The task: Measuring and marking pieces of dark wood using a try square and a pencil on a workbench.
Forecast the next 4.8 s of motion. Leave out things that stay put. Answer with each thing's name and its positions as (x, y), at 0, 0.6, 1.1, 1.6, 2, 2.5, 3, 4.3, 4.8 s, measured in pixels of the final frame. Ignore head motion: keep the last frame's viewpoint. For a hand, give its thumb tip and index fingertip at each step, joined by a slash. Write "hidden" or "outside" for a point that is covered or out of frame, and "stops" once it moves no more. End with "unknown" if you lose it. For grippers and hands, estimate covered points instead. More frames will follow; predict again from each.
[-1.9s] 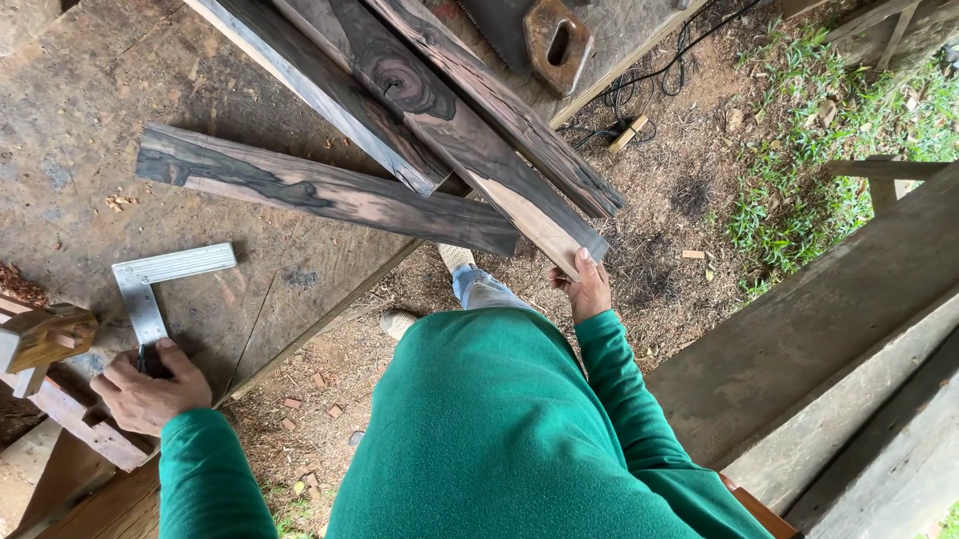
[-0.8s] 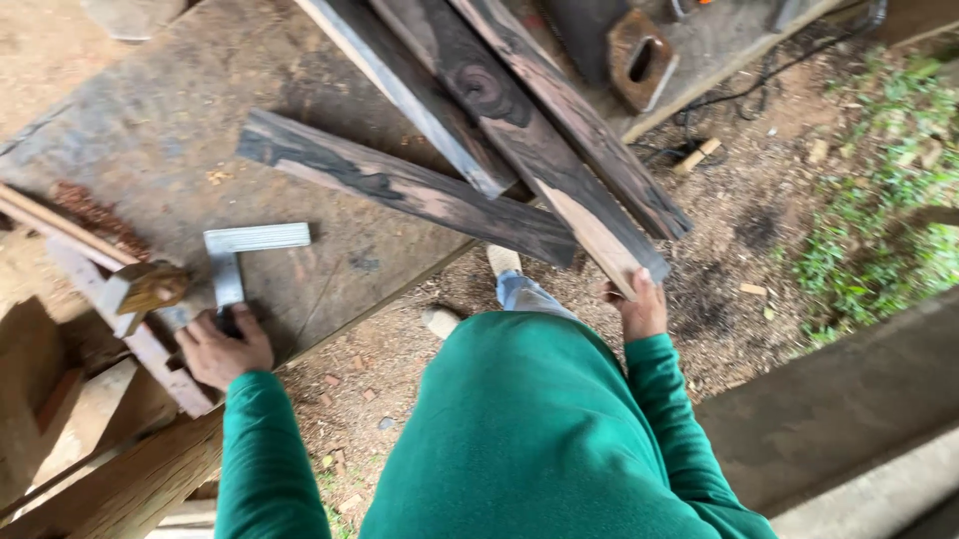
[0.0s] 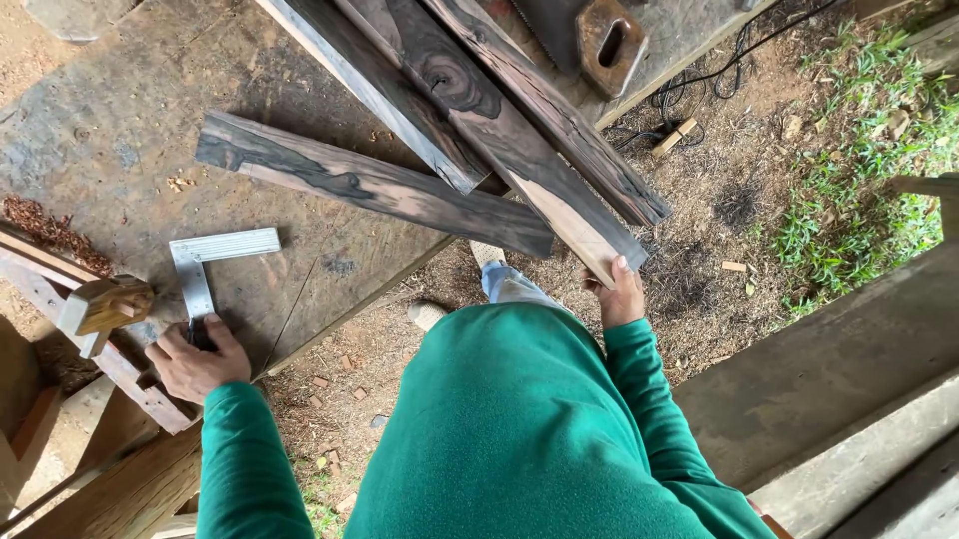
dark wood plank with a knot: (469, 100) (466, 99) (486, 85) (486, 89) (487, 89) (485, 89) (484, 90) (484, 92) (466, 104)
right hand: (625, 258)/(599, 253) (627, 257)/(598, 254) (645, 226)/(621, 230) (650, 228)/(624, 227) (648, 230)/(621, 227) (648, 231)/(619, 226) (648, 231)/(619, 227) (648, 230)/(620, 226) (612, 257)/(625, 238)

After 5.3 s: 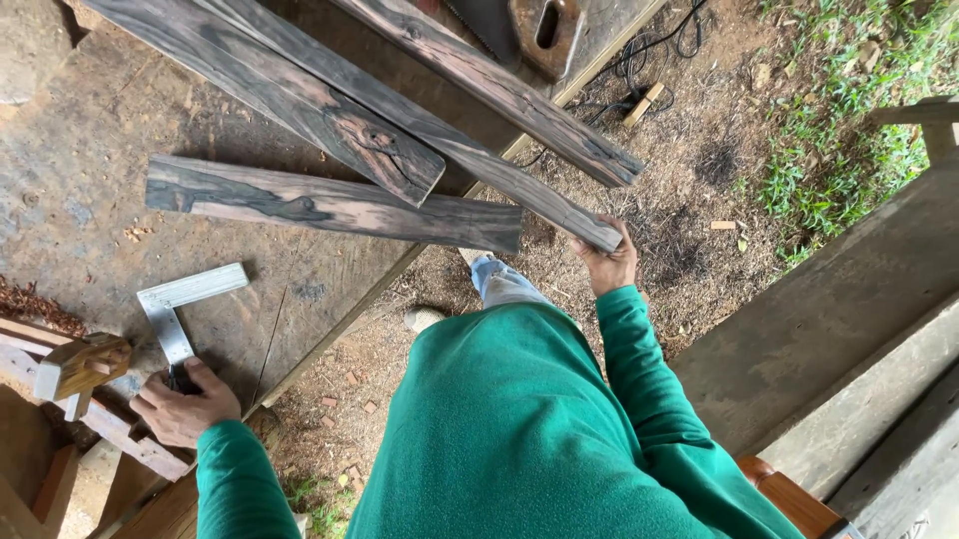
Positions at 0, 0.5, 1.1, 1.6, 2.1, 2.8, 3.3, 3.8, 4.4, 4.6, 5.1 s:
metal try square: (168, 307) (168, 307) (159, 316) (167, 305) (304, 290) (541, 263) (553, 246) (558, 252) stops
dark wood plank with a knot: (402, 115) (386, 114) (390, 103) (390, 103) (413, 74) (448, 121) stops
black and silver pencil: hidden hidden hidden hidden hidden hidden (472, 318) (481, 339) stops
left hand: (191, 364)/(165, 383) (204, 363)/(169, 381) (199, 355)/(161, 373) (260, 406)/(199, 413) unknown
right hand: (572, 244)/(593, 218) (572, 239)/(600, 201) (500, 277)/(520, 235) (449, 276)/(493, 234) (620, 233)/(647, 196) (633, 198)/(601, 175) (552, 174)/(548, 169) (551, 190)/(544, 168) stops

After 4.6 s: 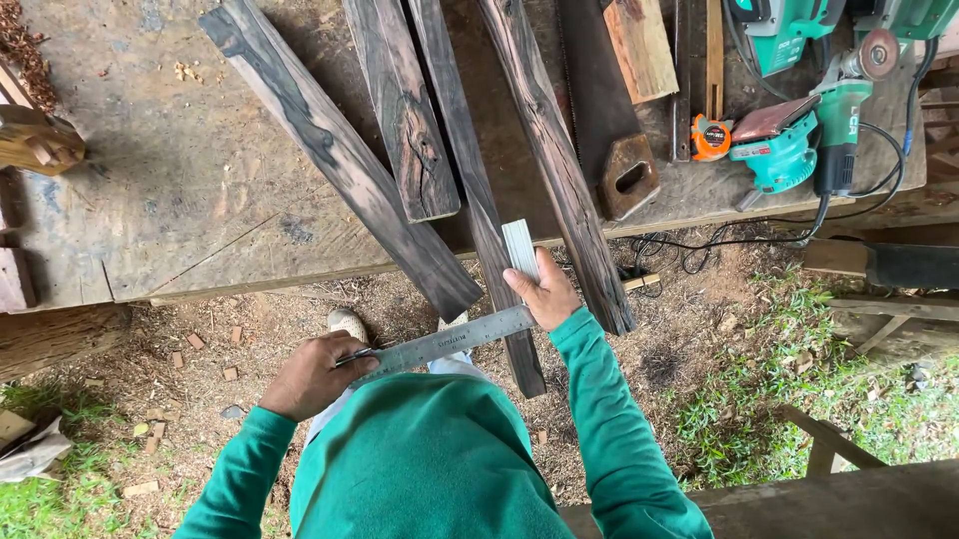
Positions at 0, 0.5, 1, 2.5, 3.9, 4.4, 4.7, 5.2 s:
black and silver pencil: (354, 356) (353, 356) (350, 358) (348, 354) (477, 381) (486, 384) (491, 377) (483, 387)
left hand: (373, 365)/(364, 362) (371, 365)/(363, 360) (370, 367)/(360, 365) (367, 364)/(362, 357) (464, 367)/(496, 346) (513, 375)/(523, 357) (511, 365)/(521, 350) (501, 366)/(506, 356)
right hand: (509, 274)/(517, 258) (506, 276)/(515, 259) (505, 274)/(512, 258) (504, 274)/(512, 262) (490, 273)/(511, 258) stops

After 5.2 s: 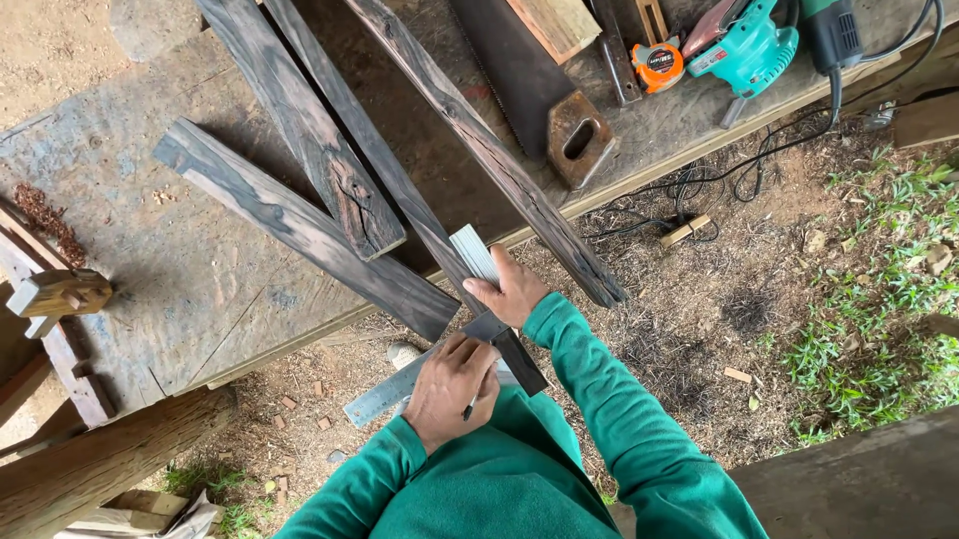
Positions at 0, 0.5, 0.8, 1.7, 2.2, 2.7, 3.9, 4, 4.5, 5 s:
metal try square: (479, 328) (481, 328) (472, 332) (283, 321) (263, 323) (274, 323) (74, 328) (103, 333) (97, 333) (94, 340)
dark wood plank with a knot: (382, 162) (382, 162) (382, 162) (372, 151) (323, 134) (372, 132) (307, 304) (305, 298) (305, 263) (302, 246)
black and silver pencil: (475, 398) (475, 401) (444, 417) (264, 428) (225, 424) (237, 404) (70, 455) (88, 454) (82, 450) (74, 460)
left hand: (489, 374)/(490, 363) (494, 373)/(498, 359) (460, 390)/(468, 364) (294, 400)/(268, 406) (255, 397)/(228, 401) (259, 382)/(238, 384) (95, 413)/(77, 427) (113, 413)/(93, 427) (111, 413)/(91, 425) (105, 431)/(78, 430)
right hand: (469, 282)/(493, 265) (467, 283)/(490, 265) (468, 281)/(492, 262) (516, 352)/(544, 322) (454, 285)/(476, 245) (406, 189)/(448, 154) (341, 329)/(356, 298) (337, 320)/(344, 288) (339, 281)/(324, 239) (310, 253)/(299, 205)

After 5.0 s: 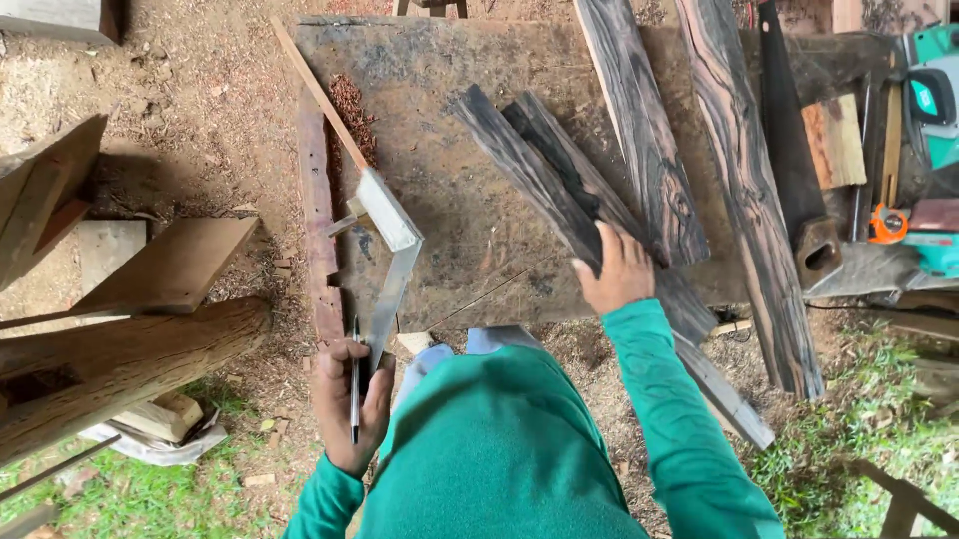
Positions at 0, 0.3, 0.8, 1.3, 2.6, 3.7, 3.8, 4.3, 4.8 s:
metal try square: (400, 269) (435, 264) (464, 264) (468, 284) (462, 282) (480, 263) (477, 266) (480, 261) (432, 258)
dark wood plank with a knot: (596, 258) (583, 266) (529, 289) (527, 303) (541, 296) stops
black and silver pencil: (355, 383) (385, 376) (416, 353) (408, 358) (403, 342) (436, 298) (434, 304) (437, 290) (408, 338)
left hand: (388, 364)/(365, 354) (401, 359)/(389, 348) (439, 338)/(441, 342) (424, 340)/(412, 345) (414, 336)/(396, 325) (453, 284)/(446, 276) (447, 291)/(439, 285) (452, 278)/(444, 271) (444, 325)/(422, 329)
right hand: (579, 259)/(602, 220) (546, 260)/(561, 227) (520, 300)/(556, 237) (511, 307)/(500, 260) (518, 301)/(504, 253) (511, 298)/(500, 251) (511, 299)/(499, 251) (511, 298)/(500, 250) (509, 294)/(532, 229)

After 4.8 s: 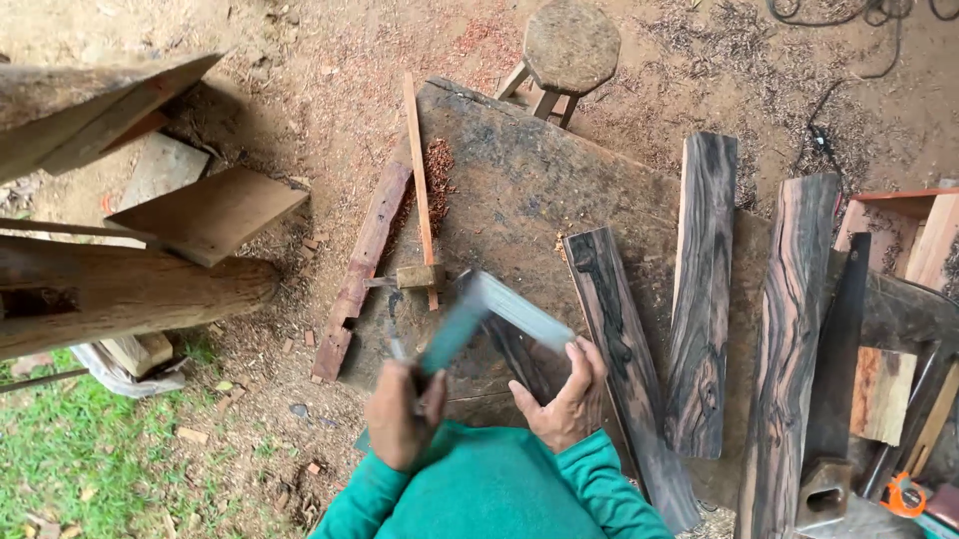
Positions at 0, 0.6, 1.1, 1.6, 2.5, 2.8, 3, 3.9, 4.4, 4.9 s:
metal try square: (468, 314) (422, 298) (473, 341) (478, 352) (494, 328) (602, 346) (627, 382) (492, 334) stops
black and silver pencil: (408, 374) (361, 370) (414, 367) (419, 367) (343, 424) (399, 410) (427, 403) (444, 368) (436, 370) (435, 371)
left hand: (445, 380)/(424, 373) (402, 375)/(375, 371) (440, 390)/(423, 375) (442, 397)/(429, 376) (378, 460)/(369, 419) (371, 428)/(377, 422) (444, 398)/(432, 382) (464, 370)/(468, 378) (457, 366)/(462, 382) (456, 367)/(459, 384)
right hand: (516, 384)/(569, 341) (499, 387)/(531, 344) (504, 396)/(561, 349) (525, 367)/(536, 345) (546, 363)/(564, 341) (575, 372)/(588, 347) (572, 390)/(567, 364) (443, 426)/(465, 362) (443, 419)/(458, 359) (443, 417)/(460, 359)

